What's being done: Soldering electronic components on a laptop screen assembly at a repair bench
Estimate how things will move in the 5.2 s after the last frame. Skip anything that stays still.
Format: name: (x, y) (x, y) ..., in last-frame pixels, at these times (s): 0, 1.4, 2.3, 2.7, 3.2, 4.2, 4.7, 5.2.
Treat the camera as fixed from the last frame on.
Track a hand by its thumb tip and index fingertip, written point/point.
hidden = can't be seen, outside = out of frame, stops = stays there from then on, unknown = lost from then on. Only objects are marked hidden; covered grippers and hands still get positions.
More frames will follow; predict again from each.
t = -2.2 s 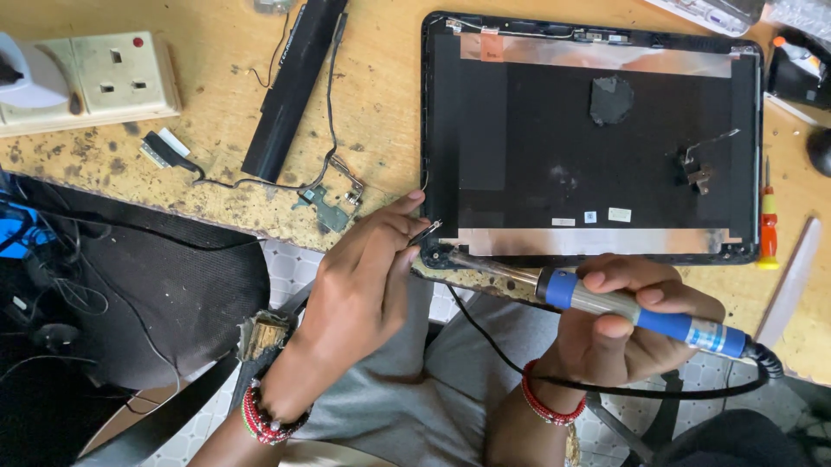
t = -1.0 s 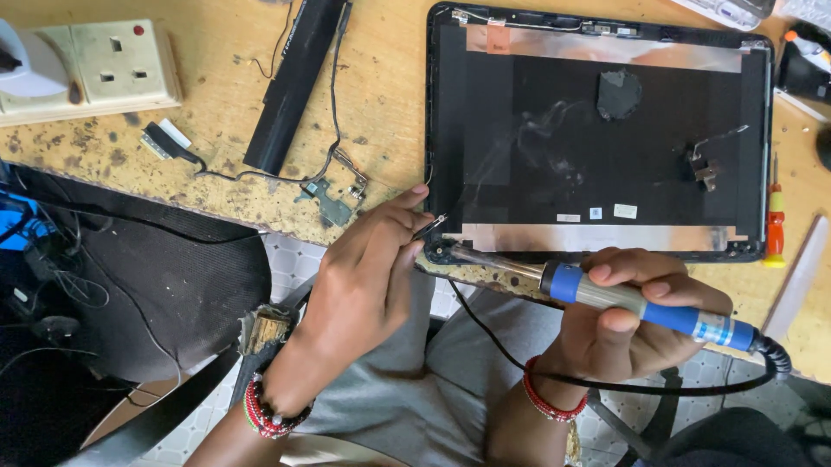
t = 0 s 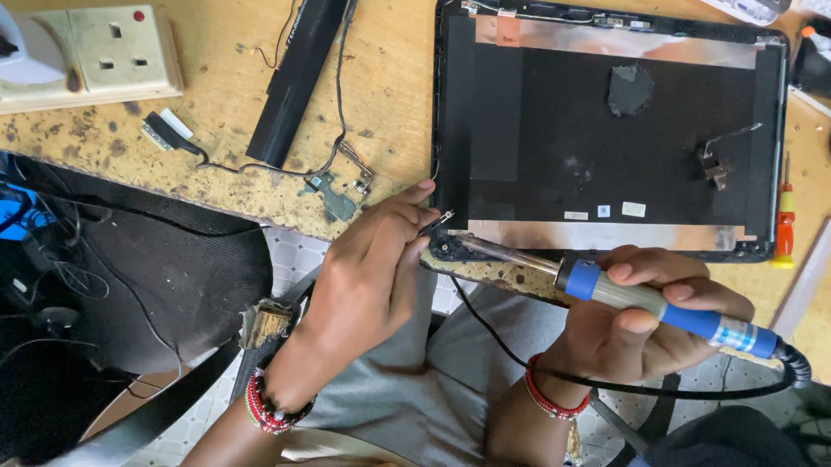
blue and grey soldering iron: (619, 293) (621, 298) (612, 294) (615, 292) (682, 304) (787, 326) (805, 303) (774, 300)
black tweezers: (434, 224) (429, 223) (428, 223) (428, 224) (467, 271) (619, 226) (583, 258) (583, 258)
flat black plastic scrap: (630, 90) (630, 90) (630, 90) (630, 90) (630, 90) (630, 90) (629, 95) (565, 114)
left hand: (410, 235)/(422, 240) (409, 234)/(421, 240) (410, 234)/(421, 237) (410, 235)/(422, 237) (423, 237)/(433, 230) (500, 184)/(488, 130) (618, 105)/(701, 58) (590, 136)/(602, 112)
right hand: (641, 317)/(681, 301) (640, 327)/(680, 309) (631, 317)/(672, 301) (633, 316)/(671, 298) (727, 341)/(758, 325) (829, 378)/outside (820, 355)/outside (804, 359)/(825, 361)

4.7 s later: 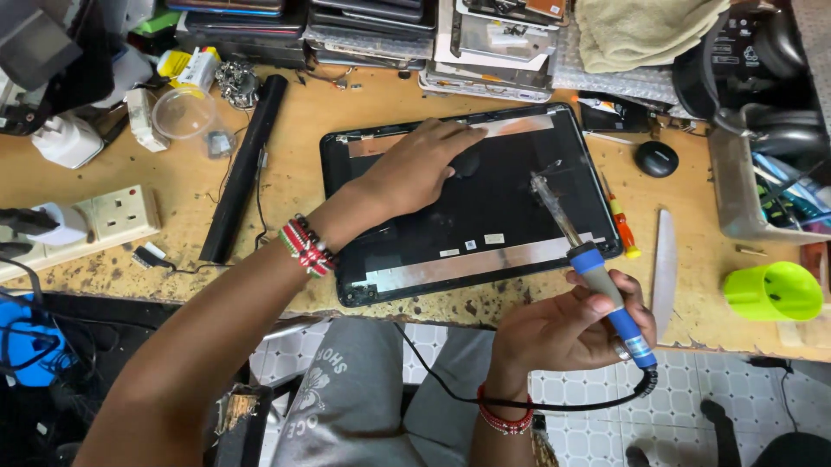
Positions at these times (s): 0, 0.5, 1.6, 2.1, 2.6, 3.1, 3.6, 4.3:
blue and grey soldering iron: (592, 269) (557, 270) (508, 308) (510, 302) (507, 296) (504, 298) (480, 300) (477, 301)
flat black plastic scrap: (465, 163) (410, 185) (349, 252) (349, 259) (347, 267) (331, 261) (336, 270) (340, 272)
left hand: (444, 171)/(478, 133) (410, 193)/(411, 177) (337, 270)/(338, 284) (327, 261)/(322, 243) (332, 270)/(318, 249) (312, 266)/(308, 256) (314, 281)/(312, 281) (314, 289)/(315, 290)
right hand: (612, 304)/(644, 311) (580, 305)/(615, 307) (542, 332)/(567, 319) (541, 325)/(566, 312) (539, 318)/(563, 306) (536, 321)/(561, 307) (514, 317)/(536, 303) (509, 316)/(530, 304)

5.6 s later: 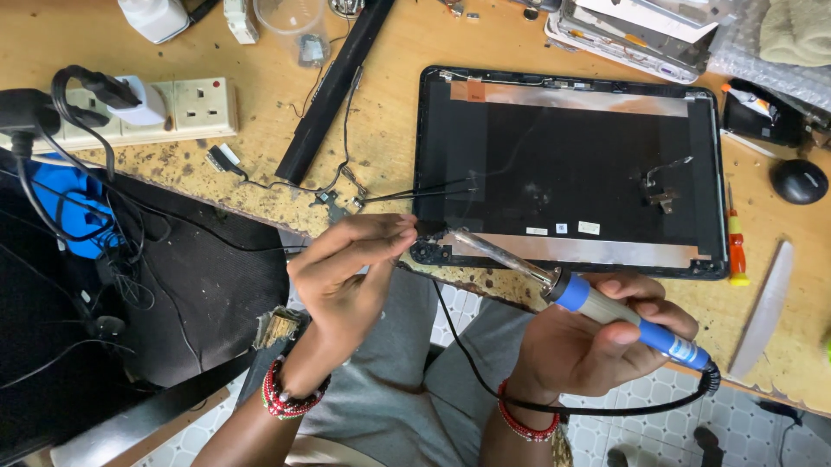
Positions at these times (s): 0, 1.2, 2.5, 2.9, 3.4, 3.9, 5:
blue and grey soldering iron: (583, 298) (584, 298) (583, 295) (583, 296) (597, 286) (568, 266) (554, 267)
flat black plastic scrap: (430, 228) (430, 232) (429, 237) (430, 236) (416, 237) (410, 238) (421, 239)
left hand: (410, 238)/(412, 242) (410, 241)/(412, 244) (410, 238)/(408, 240) (409, 239)/(410, 239) (401, 235)/(400, 225) (406, 229)/(420, 215) (421, 224)/(435, 217)
right hand: (630, 329)/(647, 319) (631, 330)/(648, 316) (634, 324)/(648, 309) (631, 320)/(647, 306) (642, 307)/(653, 294) (605, 274)/(625, 266) (582, 270)/(602, 266)

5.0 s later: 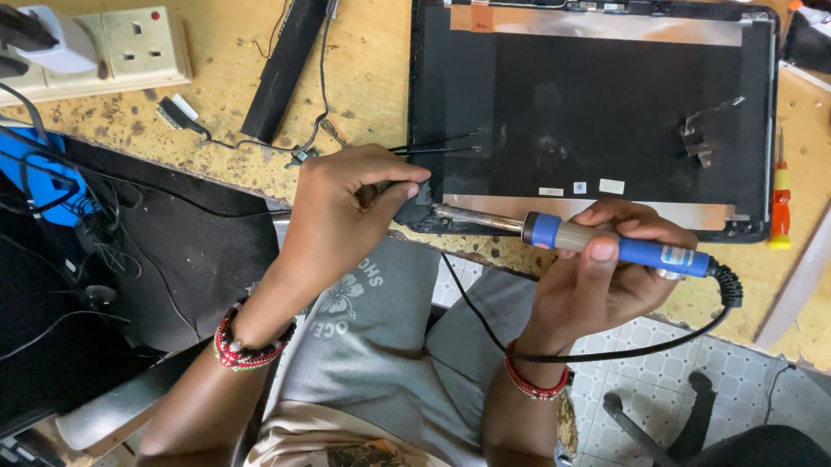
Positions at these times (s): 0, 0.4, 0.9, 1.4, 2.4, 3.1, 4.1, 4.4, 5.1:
blue and grey soldering iron: (571, 236) (572, 240) (577, 243) (567, 249) (559, 246) (561, 248) (559, 248) (558, 247) (559, 256)
flat black plastic scrap: (413, 202) (416, 203) (423, 191) (416, 177) (403, 175) stops
left hand: (413, 185)/(429, 177) (416, 187)/(434, 180) (422, 170)/(445, 169) (410, 152)/(435, 153) (389, 151)/(415, 152) stops
right hand: (606, 242)/(629, 235) (604, 249)/(632, 239) (614, 250)/(637, 238) (601, 255)/(626, 246) (590, 257)/(620, 242) (593, 261)/(625, 246) (591, 260)/(621, 247) (591, 259)/(622, 247) (591, 272)/(625, 259)

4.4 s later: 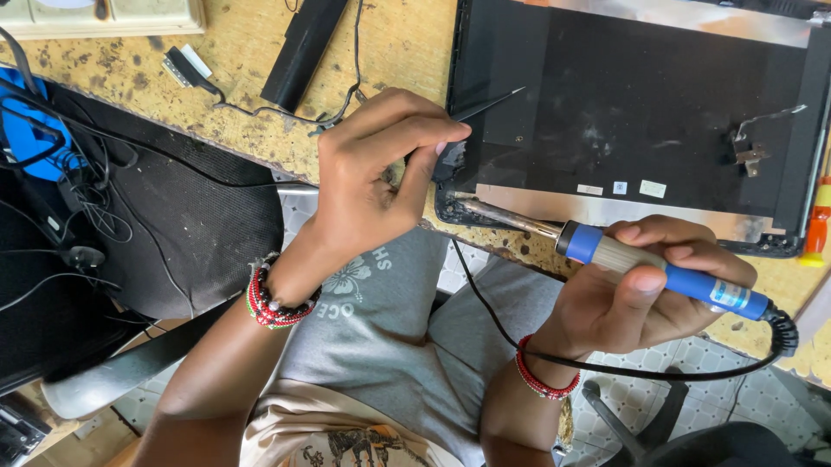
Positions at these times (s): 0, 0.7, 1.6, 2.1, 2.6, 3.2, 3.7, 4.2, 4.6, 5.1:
blue and grey soldering iron: (613, 253) (613, 263) (616, 263) (618, 264) (656, 251) (624, 260) (617, 257) (625, 263) stops
flat black plastic scrap: (449, 160) (449, 160) (450, 160) (450, 160) (438, 156) (412, 143) stops
left hand: (434, 133)/(464, 137) (434, 134)/(464, 135) (434, 134)/(463, 136) (435, 131)/(462, 135) (425, 112)/(449, 107) (385, 96)/(402, 87) stops
right hand: (654, 272)/(683, 259) (654, 286)/(685, 272) (659, 285)/(688, 272) (664, 290)/(692, 277) (695, 283)/(781, 256) (689, 283)/(780, 252) (688, 283)/(782, 255) (691, 283)/(783, 258) (694, 282)/(788, 261) (699, 282)/(792, 264)

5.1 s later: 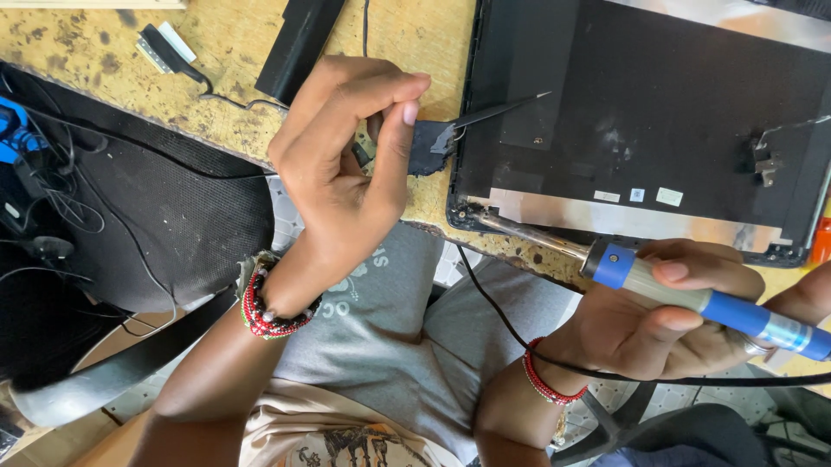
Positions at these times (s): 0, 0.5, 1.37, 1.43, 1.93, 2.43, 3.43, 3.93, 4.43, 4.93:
blue and grey soldering iron: (652, 282) (659, 275) (762, 264) (767, 263) (783, 266) (763, 255) (756, 264) (745, 256) (721, 243) (722, 241)
flat black plastic scrap: (428, 148) (430, 146) (434, 80) (438, 64) (440, 34) stops
metal laptop hinge: (362, 152) (362, 152) (362, 152) (362, 152) (362, 152) (362, 152) (356, 178) (383, 194) (481, 224) (499, 224)
left hand: (405, 94)/(425, 87) (408, 93)/(425, 85) (430, 29)/(466, 13) (432, 11)/(482, 0) (438, 7)/outside outside (341, 224)/(360, 201) (378, 226)/(388, 227) (475, 269)/(492, 258) (498, 269)/(496, 261)
right hand: (731, 305)/(830, 290) (733, 310)/outside (765, 317)/(780, 325) (768, 316)/(783, 322) (802, 326)/(802, 316) (779, 317)/(797, 313) (763, 325)/(790, 324) (766, 317)/(783, 317) (741, 304)/(778, 319) (745, 300)/(778, 314)

